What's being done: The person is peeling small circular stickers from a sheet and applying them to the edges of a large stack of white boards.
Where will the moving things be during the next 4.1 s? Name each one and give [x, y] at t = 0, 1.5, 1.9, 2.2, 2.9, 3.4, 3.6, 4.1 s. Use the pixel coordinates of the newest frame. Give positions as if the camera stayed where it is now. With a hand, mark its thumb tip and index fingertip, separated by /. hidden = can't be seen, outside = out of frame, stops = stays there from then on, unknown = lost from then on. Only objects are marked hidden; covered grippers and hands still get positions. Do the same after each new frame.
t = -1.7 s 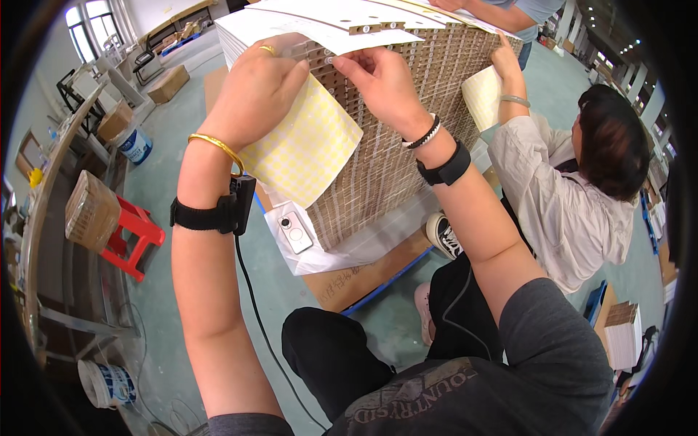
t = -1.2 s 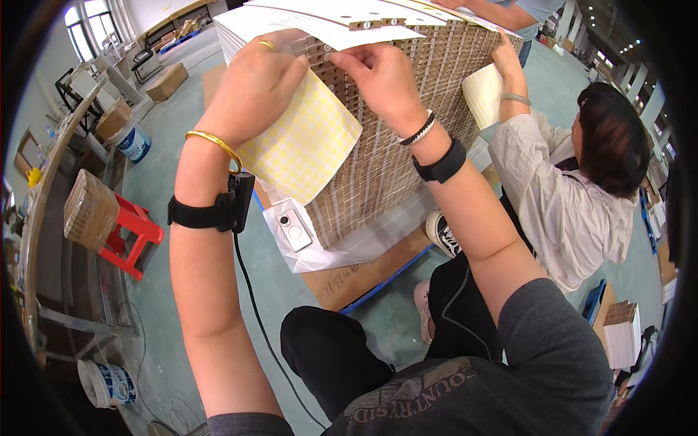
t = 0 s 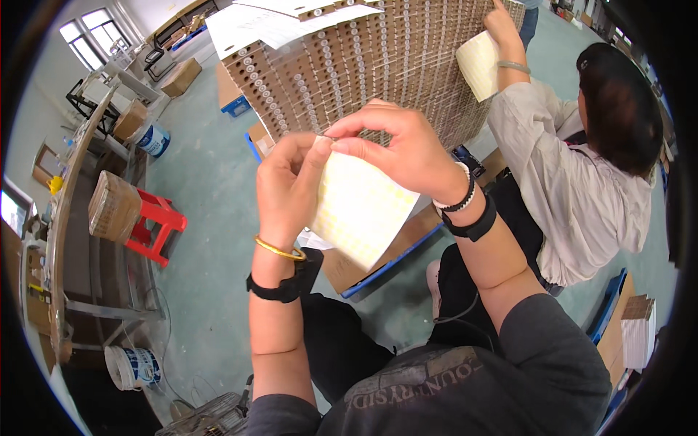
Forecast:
yellow checkered sticker sheet: [360, 205] [334, 192] [328, 193] [326, 192] [270, 131] [274, 130] [274, 131] [307, 177]
small round sticker: [330, 141] [302, 61] [301, 56] [300, 55] hidden hidden hidden hidden
left hand: [323, 141]/[323, 152] [283, 155]/[293, 162] [275, 155]/[285, 162] [274, 156]/[284, 162] [255, 77]/[249, 80] [250, 72]/[246, 77] [247, 78]/[242, 83] [257, 148]/[263, 154]
right hand: [344, 146]/[342, 132] [308, 63]/[313, 60] [304, 58]/[311, 55] [302, 57]/[314, 53] [296, 58]/[328, 66] [304, 52]/[327, 64] [309, 56]/[326, 69] [338, 157]/[341, 155]

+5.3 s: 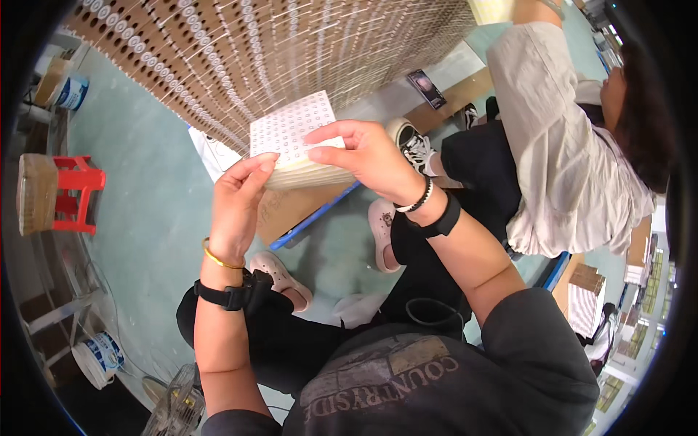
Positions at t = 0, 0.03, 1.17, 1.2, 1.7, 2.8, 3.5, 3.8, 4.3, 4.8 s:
yellow checkered sticker sheet: [294, 142] [293, 143] [300, 166] [300, 166] [291, 169] [268, 193] [261, 199] [261, 182] [239, 170] [233, 168]
left hand: [269, 162]/[277, 155] [270, 164]/[277, 156] [273, 170]/[262, 164] [276, 172]/[265, 166] [240, 163]/[243, 157] [237, 169]/[230, 167] [235, 165]/[236, 158] [233, 140]/[239, 132] [201, 134]/[209, 122] [197, 135]/[205, 124]
right hand: [317, 152]/[310, 141] [316, 156]/[309, 144] [320, 162]/[324, 146] [317, 166]/[320, 149] [322, 151]/[326, 141] [305, 154]/[305, 148] [304, 160]/[303, 152] [304, 128]/[308, 120] outside outside

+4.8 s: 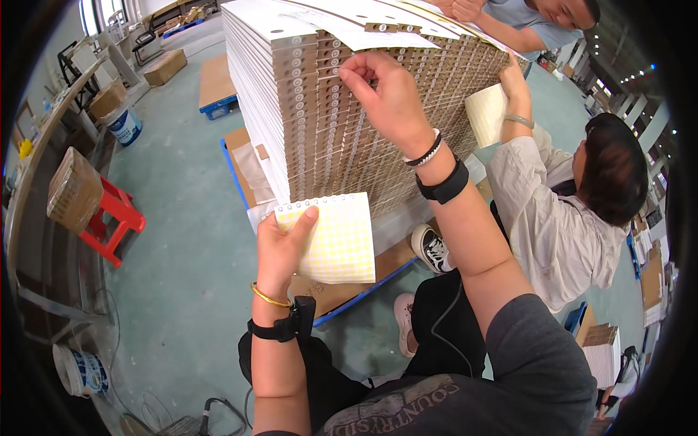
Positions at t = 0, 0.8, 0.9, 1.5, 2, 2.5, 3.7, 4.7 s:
yellow checkered sticker sheet: [333, 238] [321, 227] [318, 221] [317, 229] [317, 225] [316, 223] [327, 238] [338, 229]
small round sticker: hidden hidden hidden [330, 177] [342, 85] [339, 79] hidden hidden
left hand: [315, 210]/[314, 206] [297, 202]/[297, 200] [290, 199]/[290, 198] [289, 198]/[290, 196] [282, 199]/[283, 195] [285, 198]/[286, 196] [303, 208]/[302, 206] [311, 204]/[310, 200]
right hand: [347, 74]/[348, 72] [339, 87]/[356, 97] [338, 130]/[342, 131] [340, 180]/[339, 173] [347, 89]/[348, 86] [344, 80]/[354, 83] [350, 196]/[347, 189] [411, 25]/[411, 14]

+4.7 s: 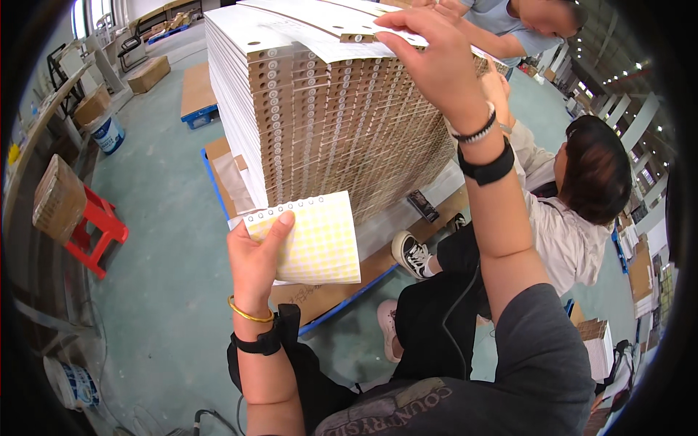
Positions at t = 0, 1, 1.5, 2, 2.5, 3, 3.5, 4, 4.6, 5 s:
right hand: [382, 36]/[383, 26] [361, 43]/[365, 38] [361, 48]/[368, 41] [362, 44]/[368, 44] [402, 38]/[404, 37] [389, 43]/[389, 37] [386, 42]/[388, 38] [384, 48]/[388, 42] [383, 53]/[387, 48] [388, 49]/[389, 51]

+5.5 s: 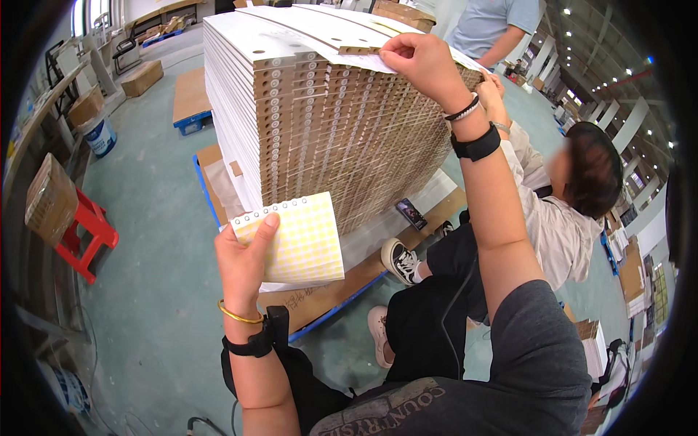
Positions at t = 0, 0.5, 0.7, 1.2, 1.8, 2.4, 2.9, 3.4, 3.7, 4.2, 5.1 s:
yellow checkered sticker sheet: [299, 237] [296, 235] [295, 239] [257, 219] [249, 230] [254, 234] [251, 245] [248, 257] [252, 252] [253, 248] [254, 247]
small round sticker: hidden [384, 50] [394, 52] [342, 259] [322, 282] [320, 300] hidden hidden hidden hidden hidden
right hand: [385, 55]/[387, 53] [387, 51]/[387, 51] [398, 48]/[393, 48] [348, 259]/[346, 258] [326, 280]/[322, 280] [325, 288]/[317, 295] [312, 315]/[312, 313] [314, 315]/[313, 314] [312, 314]/[313, 312] [310, 305]/[310, 303] [312, 292]/[314, 297]

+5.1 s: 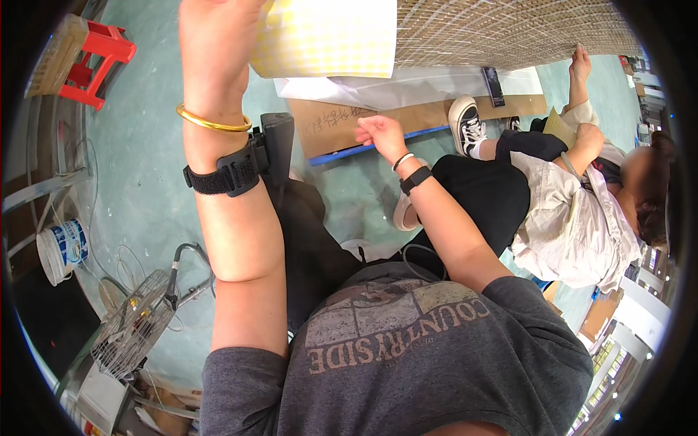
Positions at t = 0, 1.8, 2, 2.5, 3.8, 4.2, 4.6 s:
yellow checkered sticker sheet: [325, 31] [345, 13] [364, 9] outside hidden hidden hidden
right hand: [361, 117]/[360, 124] outside unknown

